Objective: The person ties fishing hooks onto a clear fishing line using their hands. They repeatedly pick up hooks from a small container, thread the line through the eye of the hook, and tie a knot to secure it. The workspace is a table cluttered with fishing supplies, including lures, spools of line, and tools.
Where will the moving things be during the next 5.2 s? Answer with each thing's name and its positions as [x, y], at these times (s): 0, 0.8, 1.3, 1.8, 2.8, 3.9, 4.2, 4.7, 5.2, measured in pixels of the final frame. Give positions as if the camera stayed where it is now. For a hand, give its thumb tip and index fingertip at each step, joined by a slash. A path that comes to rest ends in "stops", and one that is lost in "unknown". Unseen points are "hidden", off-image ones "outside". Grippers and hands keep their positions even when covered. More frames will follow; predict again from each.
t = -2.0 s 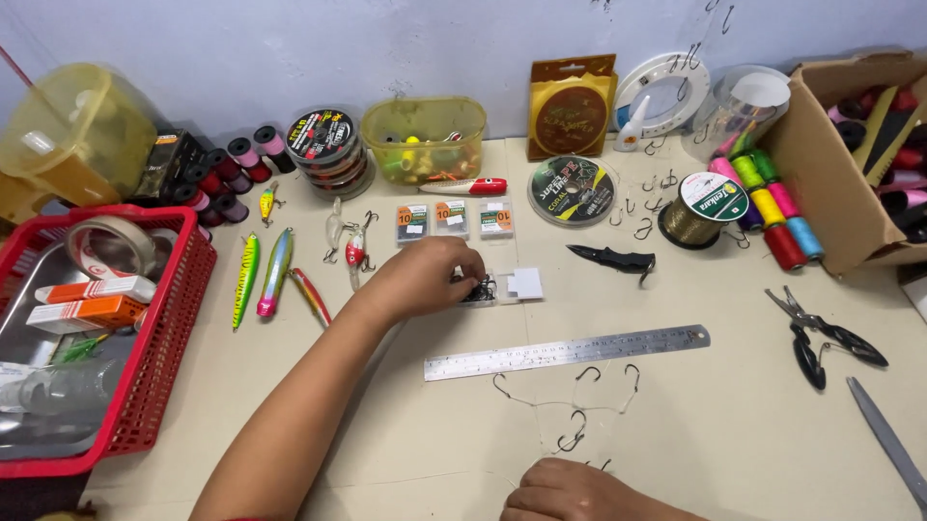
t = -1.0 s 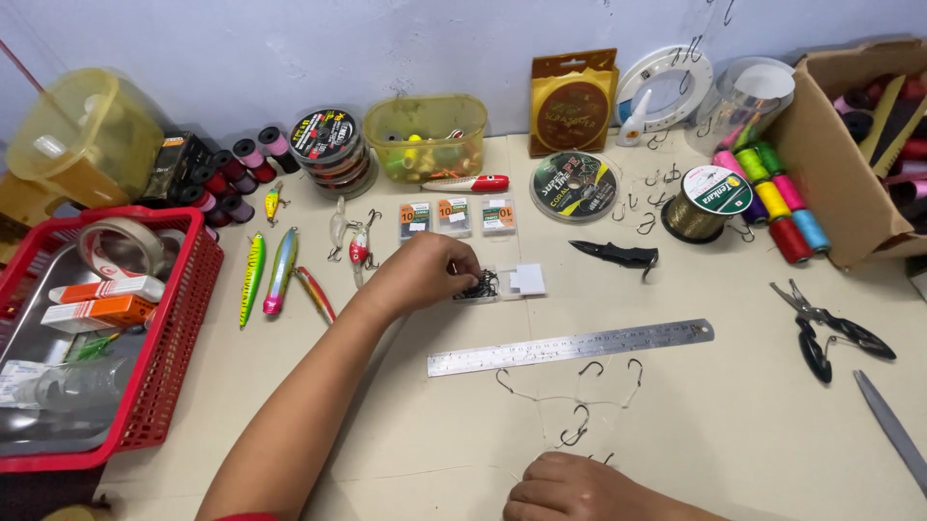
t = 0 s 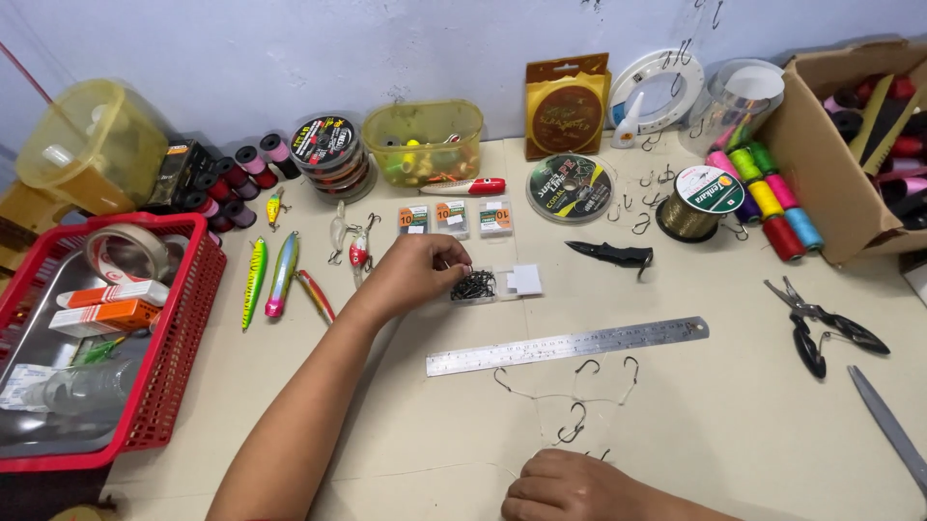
black fishing hook: hidden [458, 270] [434, 300] [433, 385] [350, 386] hidden hidden [442, 323] [445, 305]
clear fishing line with tied hooks: [571, 401] [571, 401] [571, 401] [564, 395] [509, 429] [520, 416] [532, 415] [535, 415] [527, 404]
left hand: [462, 270]/[467, 271] [458, 259]/[461, 265] [424, 284]/[425, 290] [416, 371]/[431, 368] [367, 387]/[371, 358] [407, 375]/[412, 383] [448, 378]/[452, 384] [458, 343]/[462, 343] [450, 318]/[460, 308]
right hand: [508, 516]/[508, 510] outside/[509, 514] outside/[509, 510] [514, 446]/[514, 446] [426, 385]/[422, 378] [461, 372]/[457, 376] [501, 373]/[497, 376] [500, 337]/[496, 336] [503, 306]/[500, 308]

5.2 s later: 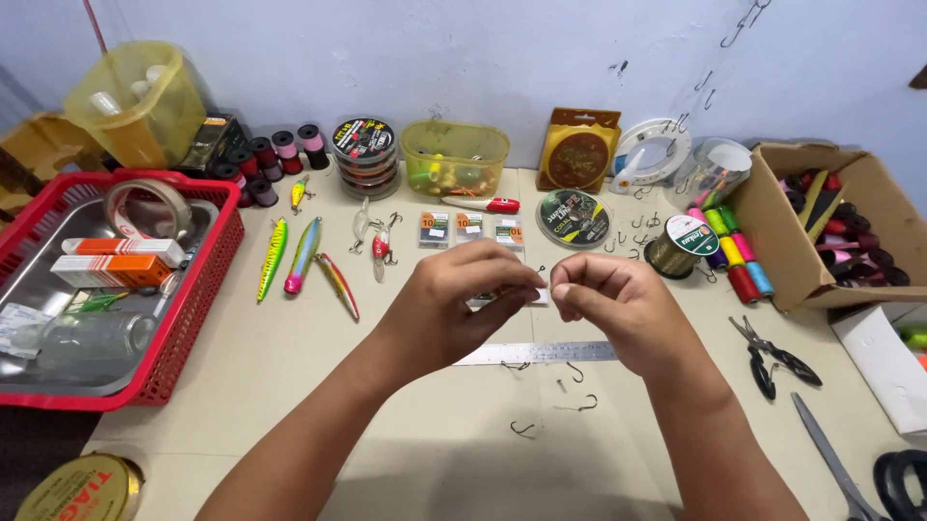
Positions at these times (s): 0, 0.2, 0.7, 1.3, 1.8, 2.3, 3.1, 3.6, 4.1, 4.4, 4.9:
black fishing hook: [540, 271] [535, 261] [529, 261] [531, 263] [512, 292] [468, 413] stops
clear fishing line with tied hooks: [547, 391] [551, 393] [546, 396] [546, 391] [547, 378] [542, 385] [552, 390] [536, 413] stops
left hand: [527, 290]/[543, 279] [526, 277]/[530, 254] [528, 276]/[528, 260] [532, 273]/[534, 255] [499, 310]/[508, 292] [454, 416]/[450, 423] [563, 332]/[556, 324] [547, 363]/[530, 364] [538, 349]/[525, 353] [541, 346]/[527, 360] [538, 354]/[528, 360]
right hand: [555, 292]/[551, 295] [570, 275]/[561, 273] [557, 270]/[554, 274] [567, 270]/[559, 269] [571, 276]/[568, 272] [558, 293]/[557, 300] [556, 326]/[546, 330] [548, 383]/[548, 396] [551, 372]/[552, 385] [558, 382]/[557, 387] [550, 375]/[551, 383]

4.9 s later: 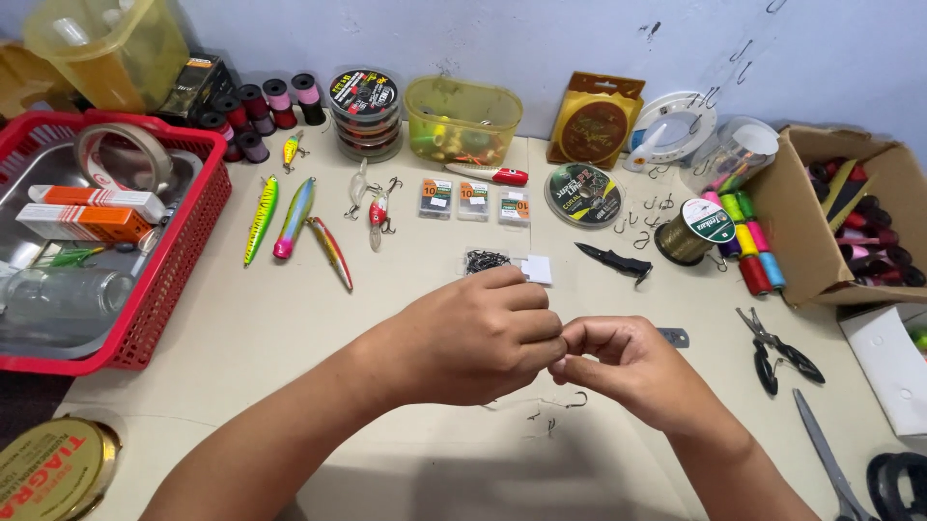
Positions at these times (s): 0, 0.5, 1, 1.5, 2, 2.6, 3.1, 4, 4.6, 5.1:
black fishing hook: [456, 400] [456, 400] [456, 400] [456, 400] [456, 400] [456, 400] [456, 400] [466, 403] [535, 275] [528, 268]
clear fishing line with tied hooks: [537, 402] [535, 400] [531, 398] [533, 396] [528, 392] [531, 395] [532, 394] [536, 394] [542, 383] [527, 374]
left hand: [546, 345]/[534, 350] [532, 327]/[529, 336] [539, 326]/[538, 337] [537, 328]/[536, 337] [539, 318]/[522, 334] [547, 322]/[528, 338] [547, 331]/[542, 333] [455, 399]/[454, 394] [527, 285]/[528, 276] [520, 274]/[524, 267]
right hand: [554, 364]/[554, 372] [545, 362]/[546, 371] [548, 353]/[546, 352] [542, 362]/[541, 361] [538, 364]/[538, 329] [543, 352]/[539, 353] [551, 351]/[546, 355] [576, 408]/[573, 411] [564, 306]/[562, 303] [557, 278]/[559, 279]

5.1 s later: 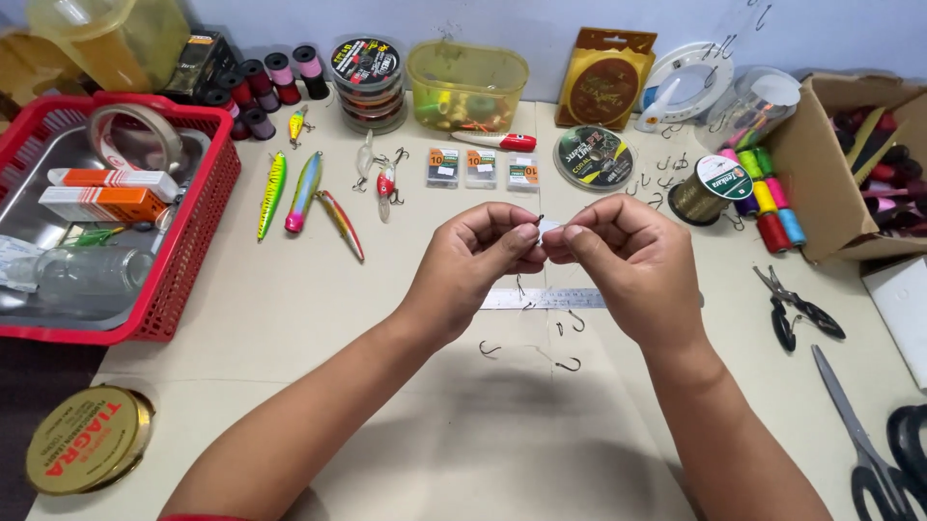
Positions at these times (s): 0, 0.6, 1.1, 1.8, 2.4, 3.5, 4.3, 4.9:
black fishing hook: [539, 221] [548, 230] [558, 233] hidden hidden [562, 243] [547, 233] [548, 233]
left hand: [531, 230]/[535, 224] [540, 240]/[546, 237] [542, 242]/[548, 232] [537, 250]/[569, 243] [548, 263]/[565, 244] [532, 245]/[554, 245] [530, 237]/[538, 215] [531, 238]/[535, 218]
right hand: [569, 231]/[570, 232] [566, 236]/[564, 237] [576, 231]/[573, 228] [570, 241]/[566, 240] [572, 242]/[567, 247] [574, 251]/[570, 250] [573, 232]/[572, 229] [573, 236]/[569, 231]

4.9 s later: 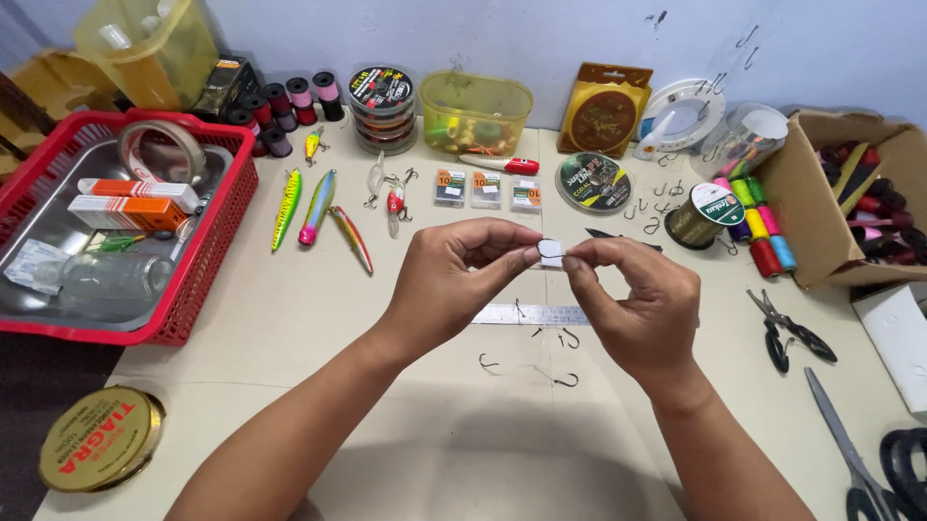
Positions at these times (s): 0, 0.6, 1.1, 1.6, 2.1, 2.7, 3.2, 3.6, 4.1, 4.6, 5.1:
left hand: [533, 255]/[537, 237] [531, 254]/[536, 234] [529, 250]/[536, 234] [531, 254]/[535, 237] [532, 257]/[536, 239] [531, 259]/[532, 251] [526, 263]/[534, 260] [527, 257]/[534, 256] [529, 267]/[535, 259] [540, 275]/[531, 260] [540, 280]/[551, 244]
right hand: [572, 255]/[568, 249] [572, 251]/[566, 250] [571, 252]/[567, 250] [571, 254]/[568, 251] [575, 251]/[570, 249] [566, 254]/[563, 255] [570, 250]/[564, 252] [569, 253]/[562, 255] [568, 259]/[562, 262] [562, 263]/[555, 265] [568, 249]/[559, 255]

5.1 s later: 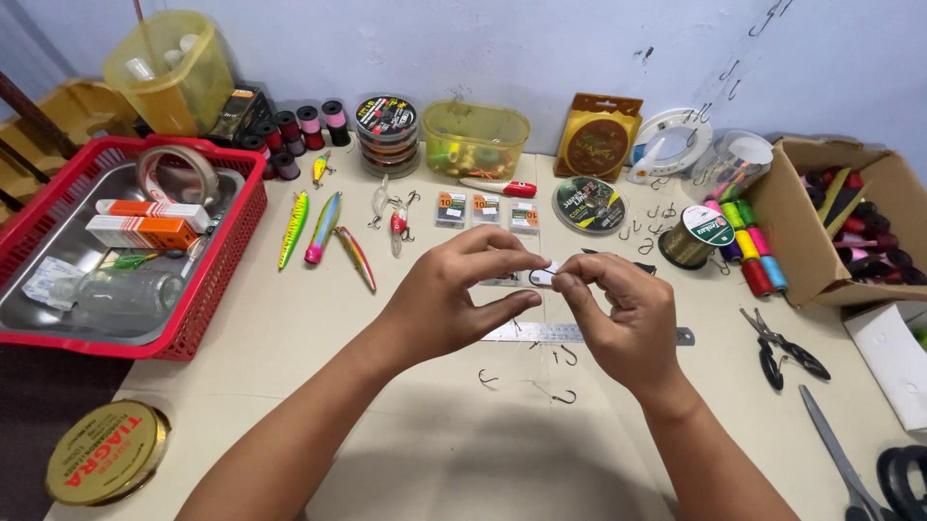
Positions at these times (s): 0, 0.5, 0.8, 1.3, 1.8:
left hand: [536, 295]/[546, 261] [538, 288]/[547, 277] [532, 286]/[536, 279] [530, 278]/[535, 274] [519, 269]/[524, 271]
right hand: [562, 266]/[554, 272] [561, 272]/[555, 279] [568, 276]/[559, 280] [559, 283]/[552, 288] [552, 284]/[540, 289]

